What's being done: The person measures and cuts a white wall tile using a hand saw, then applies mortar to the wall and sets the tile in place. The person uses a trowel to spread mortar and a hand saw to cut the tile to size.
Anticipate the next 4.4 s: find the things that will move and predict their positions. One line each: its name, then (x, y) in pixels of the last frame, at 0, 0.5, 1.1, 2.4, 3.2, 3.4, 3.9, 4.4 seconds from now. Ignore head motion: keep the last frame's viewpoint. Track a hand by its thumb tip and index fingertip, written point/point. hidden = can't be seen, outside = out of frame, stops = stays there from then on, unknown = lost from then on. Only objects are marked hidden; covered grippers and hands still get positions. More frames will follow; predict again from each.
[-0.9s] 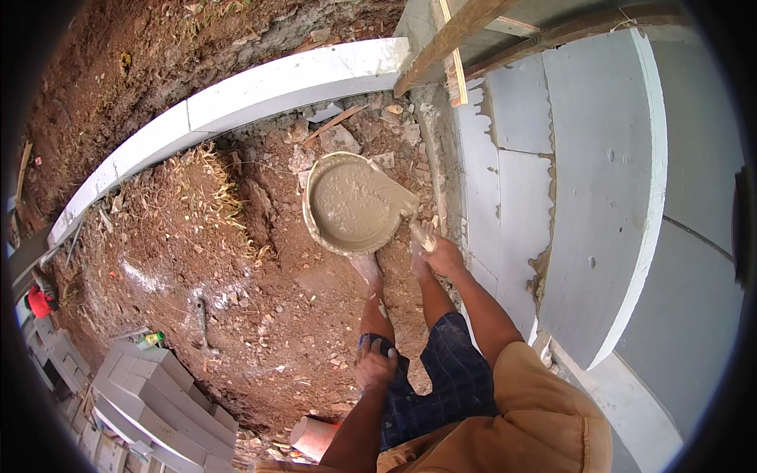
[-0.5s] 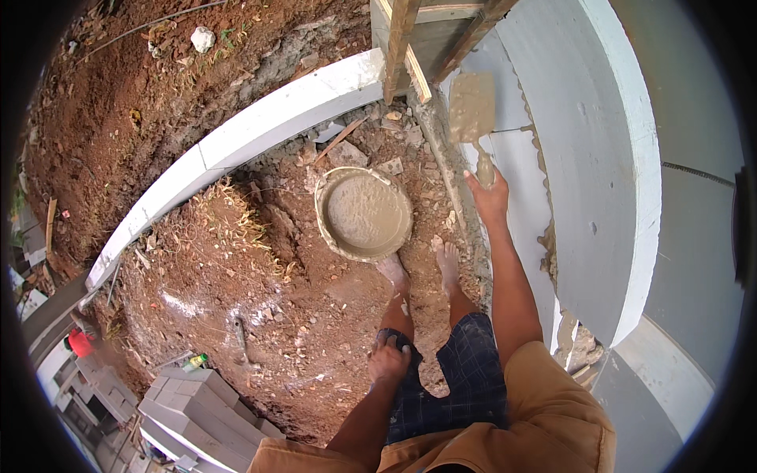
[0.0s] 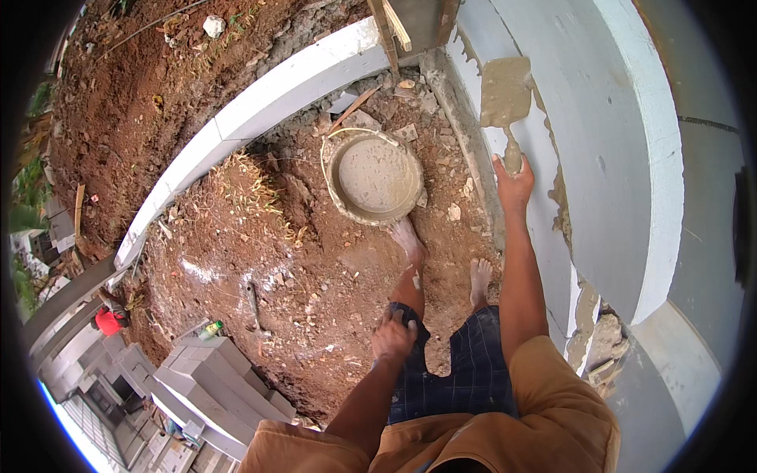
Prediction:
square-bladed mortar trowel: (506, 104) (535, 208) (517, 274) (513, 243) (409, 175) (418, 180) (395, 220) (508, 315)
left hand: (414, 322)/(400, 311) (444, 346)/(429, 331) (443, 346)/(431, 338) (434, 348)/(422, 339) (432, 352)/(420, 342) (430, 352)/(418, 340) (392, 320)/(374, 305) (335, 151)/(322, 155)
right hand: (494, 155)/(506, 157) (521, 259)/(532, 255) (511, 326)/(523, 316) (468, 282)/(476, 271) (396, 214)/(398, 215) (404, 203)/(408, 207) (407, 269)/(423, 257) (508, 361)/(522, 355)

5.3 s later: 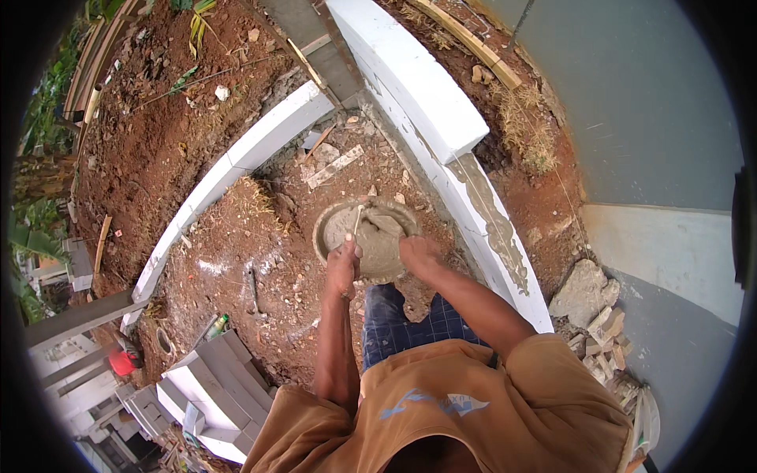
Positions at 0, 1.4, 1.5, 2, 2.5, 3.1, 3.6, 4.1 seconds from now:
round mortar bucket: (368, 240) (409, 348) (407, 349) (405, 360) (411, 356) (391, 380) (331, 390) (324, 377)
square-bladed mortar trowel: (386, 226) (549, 308) (547, 306) (538, 288) (512, 325) (512, 385) (527, 376) (532, 364)
left hand: (347, 231)/(358, 253) (387, 361)/(398, 371) (387, 363)/(397, 373) (382, 382)/(395, 389) (396, 377)/(410, 378) (348, 400)/(367, 404) (297, 418)/(314, 414) (306, 408)/(309, 405)
right hand: (408, 247)/(407, 244) (536, 342)/(551, 327) (536, 341)/(552, 325) (529, 327)/(541, 316) (514, 361)/(528, 342) (511, 396)/(508, 379) (530, 387)/(530, 372) (536, 376)/(532, 364)

